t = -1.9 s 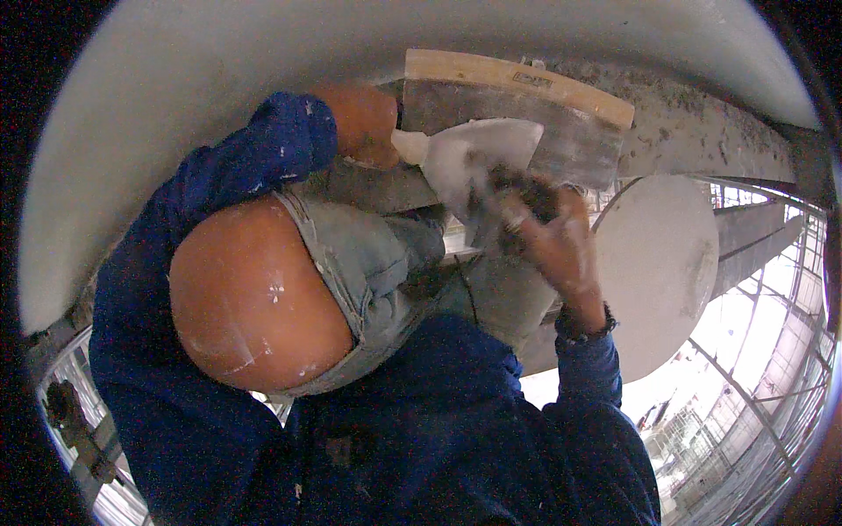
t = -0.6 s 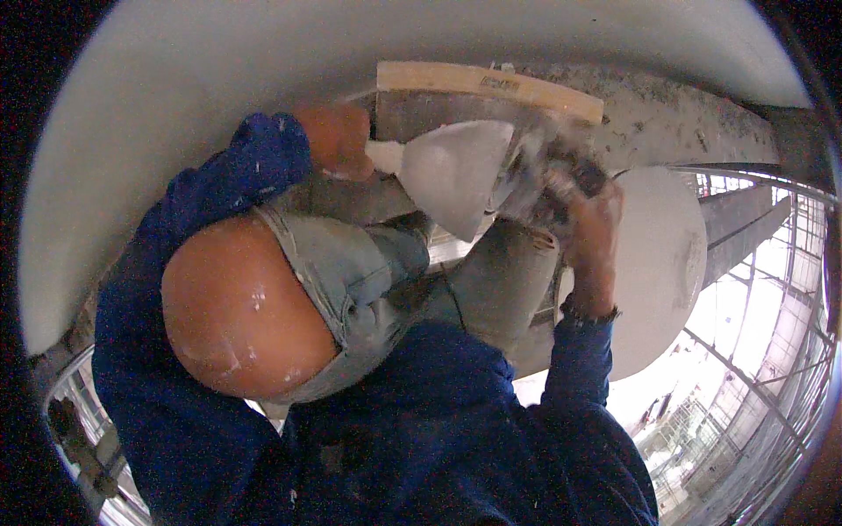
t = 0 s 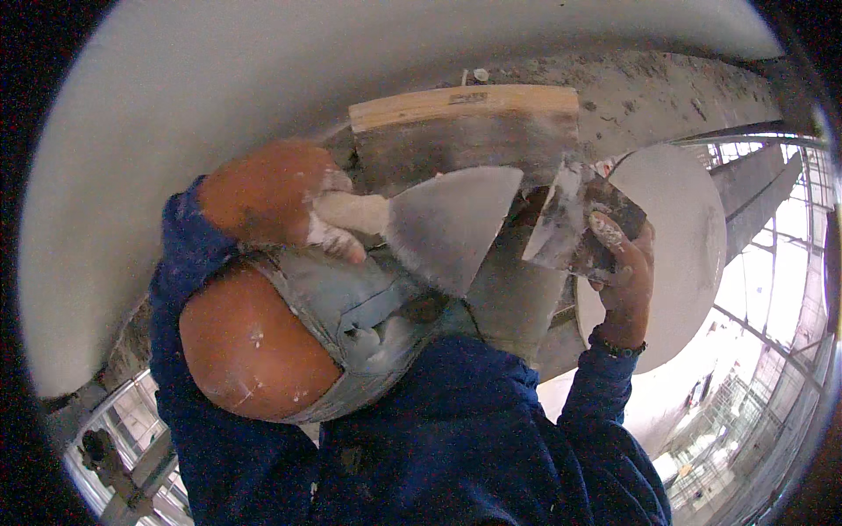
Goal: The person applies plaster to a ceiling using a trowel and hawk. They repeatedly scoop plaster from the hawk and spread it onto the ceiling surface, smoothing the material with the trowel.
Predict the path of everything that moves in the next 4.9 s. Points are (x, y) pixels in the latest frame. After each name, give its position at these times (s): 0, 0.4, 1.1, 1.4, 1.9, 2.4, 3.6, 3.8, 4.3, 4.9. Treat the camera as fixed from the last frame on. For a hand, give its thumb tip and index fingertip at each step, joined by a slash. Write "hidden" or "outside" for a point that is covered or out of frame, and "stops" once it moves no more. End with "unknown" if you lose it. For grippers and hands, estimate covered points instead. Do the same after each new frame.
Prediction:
triangular putty knife with pale handle: (429, 224) (447, 108) (464, 167) (448, 151) (449, 158) (444, 158) (443, 156) (446, 157) (452, 151) (446, 149)
small rectangular scraper with dark grip: (583, 224) (594, 218) (569, 223) (546, 244) (544, 243) (533, 237) (513, 226) (536, 225) stops
left hand: (347, 250)/(330, 212) (340, 161)/(331, 96) (365, 192)/(374, 137) (378, 199)/(357, 162) (373, 205)/(361, 182) (353, 210)/(357, 180) (352, 209)/(352, 181) (374, 207)/(355, 186) (409, 197)/(367, 203) (401, 204)/(368, 201)
right hand: (602, 222)/(601, 199) (619, 225)/(618, 200) (577, 231)/(577, 214) (556, 240)/(555, 233) (549, 237)/(551, 229) (537, 231)/(541, 221) (522, 220)/(533, 204) (541, 214)/(542, 202) stops

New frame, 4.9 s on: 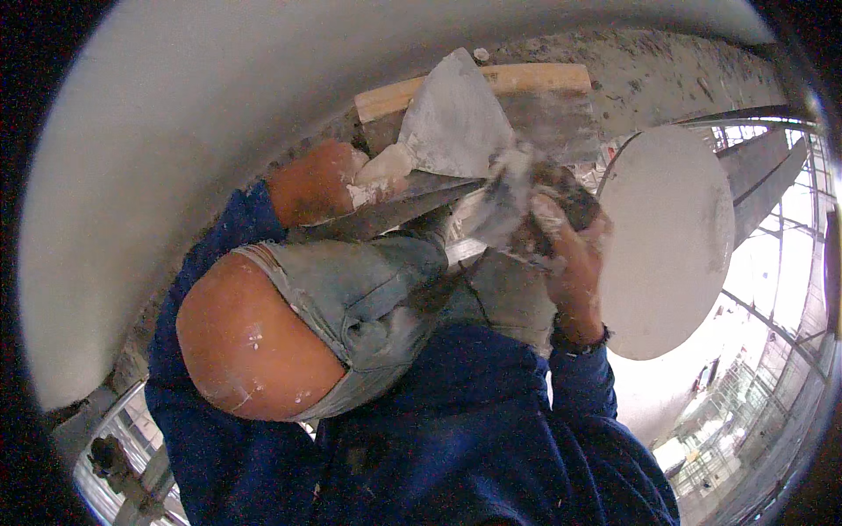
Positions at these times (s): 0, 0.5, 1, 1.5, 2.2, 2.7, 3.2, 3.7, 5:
triangular putty knife with pale handle: (438, 131) (447, 134) (448, 134) (447, 134) (442, 131) (452, 129) (456, 116) (459, 115) (462, 123)
small rectangular scraper with dark grip: (530, 205) (522, 204) (519, 198) (528, 201) (497, 199) (502, 189) (471, 183) (473, 179) (502, 166)
left hand: (393, 192)/(360, 191) (368, 203)/(356, 185) (362, 203)/(360, 184) (368, 203)/(357, 184) (358, 202)/(359, 181) (361, 202)/(359, 182) stops
right hand: (539, 198)/(539, 180) (533, 196)/(543, 180) (526, 191)/(532, 178) (533, 194)/(535, 184) (507, 187)/(514, 176) (502, 187)/(511, 171) (480, 174)/(501, 151) (477, 175)/(497, 143) (512, 176)/(505, 142)

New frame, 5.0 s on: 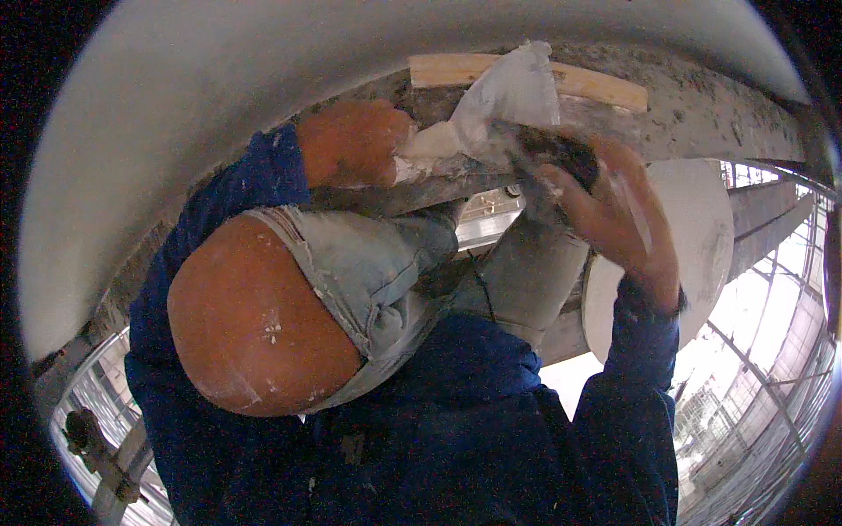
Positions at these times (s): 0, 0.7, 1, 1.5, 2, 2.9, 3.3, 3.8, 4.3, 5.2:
triangular putty knife with pale handle: (495, 108) (495, 106) (494, 107) (477, 103) (490, 105) (489, 117) (482, 120) (490, 116) (482, 120) (481, 125)
small rectangular scraper with dark grip: (542, 163) (516, 156) (516, 162) (500, 159) (517, 152) (541, 179) (541, 190) (537, 170) (556, 167) (557, 125)
left hand: (377, 172)/(383, 150) (402, 169)/(395, 145) (386, 172)/(391, 149) (373, 173)/(376, 148) (376, 174)/(377, 150) (372, 173)/(375, 148) (376, 181)/(373, 156) (404, 177)/(386, 152) (387, 183)/(380, 158) (399, 175)/(381, 153)
right hand: (550, 175)/(549, 138) (527, 212)/(498, 161) (509, 216)/(492, 167) (484, 214)/(474, 162) (500, 203)/(478, 151) (520, 220)/(512, 171) (524, 222)/(509, 168) (513, 212)/(508, 161) (546, 196)/(533, 144) (543, 160)/(529, 112)

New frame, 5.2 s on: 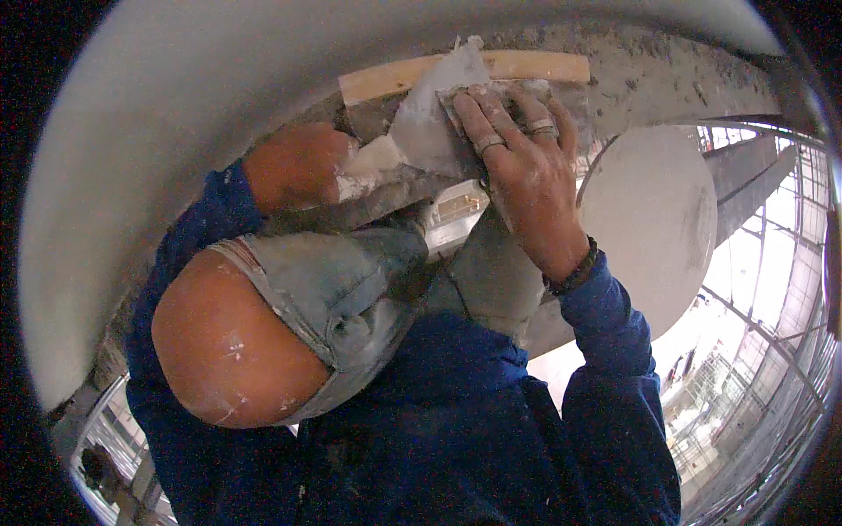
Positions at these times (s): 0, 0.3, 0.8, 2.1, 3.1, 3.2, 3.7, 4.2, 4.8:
triangular putty knife with pale handle: (426, 125) (411, 122) (419, 127) (570, 182) (493, 194) (495, 201) (492, 205) (506, 204) (543, 186)
small rectangular scraper with dark grip: (497, 112) (487, 105) (489, 70) (614, 235) (518, 214) (503, 222) (477, 247) (487, 236) (515, 210)
left hand: (352, 188)/(333, 169) (343, 190)/(325, 174) (338, 197)/(332, 176) (494, 215)/(512, 188) (431, 225)/(406, 203) (428, 234)/(405, 208) (442, 236)/(409, 201) (446, 235)/(417, 205) (470, 238)/(453, 219)
right hand: (489, 150)/(466, 104) (482, 148)/(461, 96) (482, 109)/(464, 55) (644, 219)/(626, 192) (494, 246)/(518, 203) (493, 257)/(516, 214) (477, 286)/(489, 235) (477, 289)/(507, 228) (491, 262)/(545, 200)

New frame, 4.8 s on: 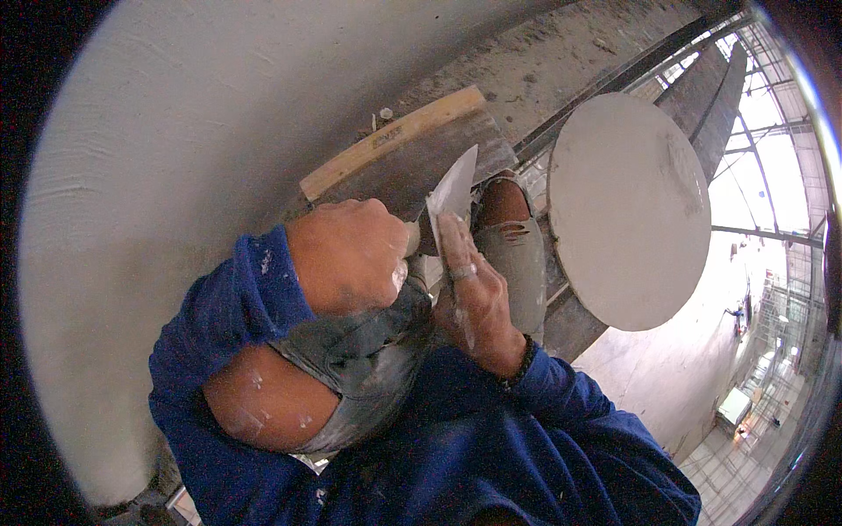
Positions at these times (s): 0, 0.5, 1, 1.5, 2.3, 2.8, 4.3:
triangular putty knife with pale handle: (443, 201) (469, 190) (465, 175) (435, 178) (422, 192) (428, 192) (443, 203)
small rectangular scraper with dark grip: (438, 234) (472, 200) (487, 230) (473, 205) (443, 199) (453, 205) (477, 207)
left hand: (385, 273)/(371, 261) (404, 280)/(383, 263) (382, 224)/(377, 202) (366, 214)/(327, 213) (373, 217)/(334, 238) (382, 220)/(338, 236) (396, 229)/(353, 244)
right hand: (443, 292)/(454, 213) (470, 268)/(489, 186) (505, 273)/(490, 213) (484, 246)/(463, 195) (447, 231)/(438, 191) (456, 235)/(443, 195) (477, 229)/(471, 191)

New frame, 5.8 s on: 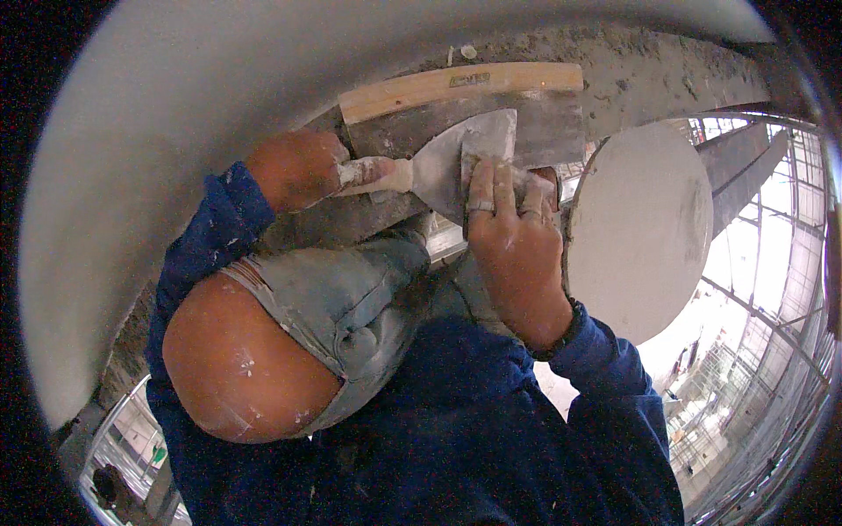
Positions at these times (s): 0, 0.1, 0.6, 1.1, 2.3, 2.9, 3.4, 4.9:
triangular putty knife with pale handle: (446, 164) (429, 164) (427, 165) (428, 162) (420, 160) stops
small rectangular scraper with dark grip: (496, 181) (484, 167) (478, 173) (486, 165) (472, 171) stops
left hand: (369, 175)/(308, 184) (365, 175)/(306, 190) (362, 176)/(303, 191) (353, 174)/(302, 189) (368, 173)/(327, 184) (362, 173)/(315, 182) (362, 175)/(315, 181) (367, 170)/(324, 182)
right hand: (493, 200)/(488, 154) (488, 197)/(484, 149) (484, 196)/(479, 144) (488, 193)/(484, 143) (460, 202)/(467, 153) (468, 200)/(472, 157) (453, 204)/(455, 152) (475, 225)/(468, 172)

